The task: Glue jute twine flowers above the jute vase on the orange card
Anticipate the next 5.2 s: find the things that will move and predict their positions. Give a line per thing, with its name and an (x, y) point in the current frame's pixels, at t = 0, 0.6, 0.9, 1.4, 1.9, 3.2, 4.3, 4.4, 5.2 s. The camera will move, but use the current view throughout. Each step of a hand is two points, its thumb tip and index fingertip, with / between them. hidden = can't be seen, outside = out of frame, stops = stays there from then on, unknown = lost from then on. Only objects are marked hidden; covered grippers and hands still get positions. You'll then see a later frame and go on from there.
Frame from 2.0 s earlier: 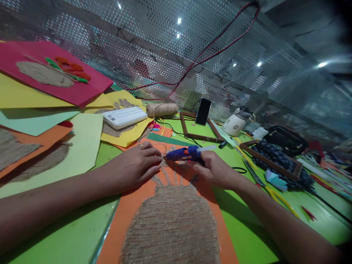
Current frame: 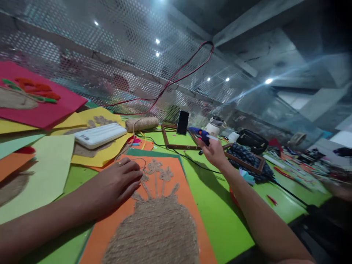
blue hot glue gun: (201, 135) (198, 146) (196, 151) stops
strand of jute twine: (145, 164) (145, 164) (144, 167) (144, 168) (143, 171) (140, 174) (142, 172) stops
left hand: (143, 182)/(142, 185) (142, 182)/(142, 185) (143, 183)/(142, 186) (143, 183)/(142, 185) (139, 173)/(141, 173) (136, 175)/(134, 182) (138, 176)/(139, 180) (138, 176)/(139, 180) (135, 173)/(135, 179)
right hand: (198, 140)/(198, 140) (181, 150)/(177, 150) (146, 166)/(143, 168) (148, 167)/(145, 168) (147, 170)/(147, 173) (149, 174)/(147, 180) (152, 173)/(144, 178) (154, 171)/(145, 174) (154, 165)/(149, 167)

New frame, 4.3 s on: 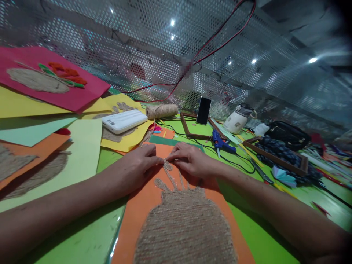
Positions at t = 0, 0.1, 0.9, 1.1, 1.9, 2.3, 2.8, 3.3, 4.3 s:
strand of jute twine: (165, 160) (166, 160) (166, 159) (164, 150) (166, 158) stops
left hand: (161, 164)/(162, 168) (161, 164)/(162, 168) (158, 160)/(158, 166) (157, 157)/(158, 158) (164, 163)/(166, 167) (165, 164)/(166, 168) (162, 161)/(169, 163) (161, 162)/(169, 164) (163, 165)/(170, 164)
right hand: (174, 162)/(166, 166) (176, 159)/(168, 162) (177, 153)/(172, 155) (168, 155)/(164, 156) (168, 158)/(168, 160) (168, 159)/(170, 162) (169, 157)/(169, 160) (170, 158)/(171, 161) (171, 157)/(173, 161)

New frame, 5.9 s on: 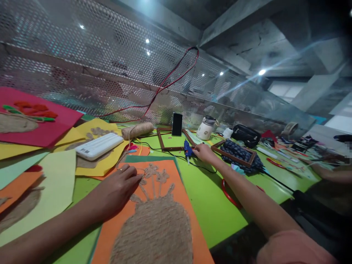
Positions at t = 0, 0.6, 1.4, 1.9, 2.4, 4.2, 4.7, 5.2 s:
scissors with red and yellow handles: (227, 190) (226, 178) (242, 185) (175, 178) (170, 177) (176, 176) (205, 187) (203, 191)
strand of jute twine: (143, 172) (140, 173) (138, 170) (143, 172) (140, 169) (131, 151) (90, 182) (90, 182)
left hand: (136, 184)/(142, 182) (137, 183)/(143, 180) (131, 169)/(134, 166) (143, 170)/(141, 177) (141, 170)/(140, 175) (129, 157)/(130, 160) unknown
right hand: (194, 150)/(195, 152) (240, 191)/(236, 177) (253, 199)/(246, 191) (189, 188)/(179, 182) (182, 185)/(176, 183) (190, 182)/(179, 177) (220, 198)/(213, 186) (195, 155)/(186, 147)

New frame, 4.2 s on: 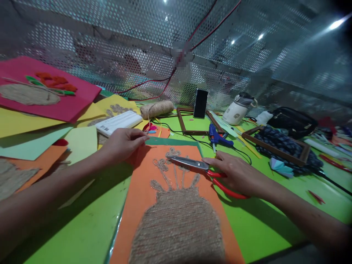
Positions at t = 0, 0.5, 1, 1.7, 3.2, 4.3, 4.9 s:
blue hot glue gun: (216, 137) (216, 137) (215, 136) (202, 138) (181, 152) stops
scissors with red and yellow handles: (205, 168) (246, 187) (245, 201) stops
strand of jute twine: (149, 131) (107, 163) stops
right hand: (217, 173)/(203, 165) (256, 198)/(245, 181) (222, 141)/(211, 131) (205, 146)/(199, 146) (183, 160)/(177, 150) (186, 158)/(179, 146) (184, 160)/(178, 150)

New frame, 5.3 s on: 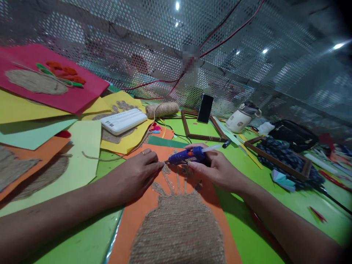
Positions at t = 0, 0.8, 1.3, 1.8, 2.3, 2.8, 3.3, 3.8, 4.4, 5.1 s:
blue hot glue gun: (189, 155) (190, 155) (189, 157) (191, 155) (191, 155) (195, 152) (194, 152) (193, 154) (209, 139) (197, 155)
left hand: (160, 170)/(165, 169) (160, 170)/(165, 171) (159, 170)/(163, 170) (160, 170)/(164, 169) (159, 171)/(163, 170) (160, 170)/(164, 170) (160, 170)/(164, 170) (160, 171)/(162, 171) (151, 164)/(150, 166) (151, 156)/(138, 163)
right hand: (189, 164)/(183, 152) (190, 162)/(185, 157) (189, 164)/(184, 161) (189, 161)/(192, 167) (189, 160)/(190, 163) (195, 153)/(195, 156) (194, 154)/(194, 157) (194, 156)/(192, 157) (206, 143)/(207, 140) (194, 162)/(193, 160)

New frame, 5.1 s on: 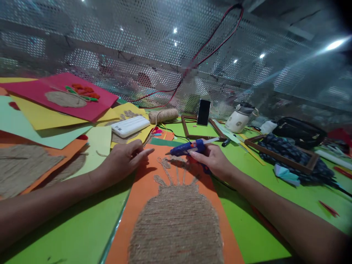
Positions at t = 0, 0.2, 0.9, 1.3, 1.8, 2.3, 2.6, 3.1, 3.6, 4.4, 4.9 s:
blue hot glue gun: (191, 148) (189, 151) (194, 146) (195, 144) (207, 136) (209, 133) (218, 127) (216, 132) (215, 136) (213, 143) hidden
strand of jute twine: (103, 155) (103, 155) (103, 155) (103, 155) (152, 138) (148, 141) (148, 136) (149, 132) (124, 114) (100, 150) (117, 147)
left hand: (152, 152)/(141, 158) (153, 157)/(149, 161) (156, 165)/(152, 169) (155, 164)/(152, 165) (148, 151)/(146, 154) (145, 152)/(137, 156) (143, 151)/(136, 155) (142, 150)/(135, 153) (121, 119)/(111, 125) (103, 149)/(81, 165) (113, 157)/(107, 160)
right hand: (189, 154)/(189, 154) (186, 157)/(187, 159) (191, 149)/(191, 150) (193, 147)/(193, 146) (203, 136)/(204, 136) (205, 135)/(206, 135) (215, 133)/(215, 122) (217, 138)/(215, 126) unknown

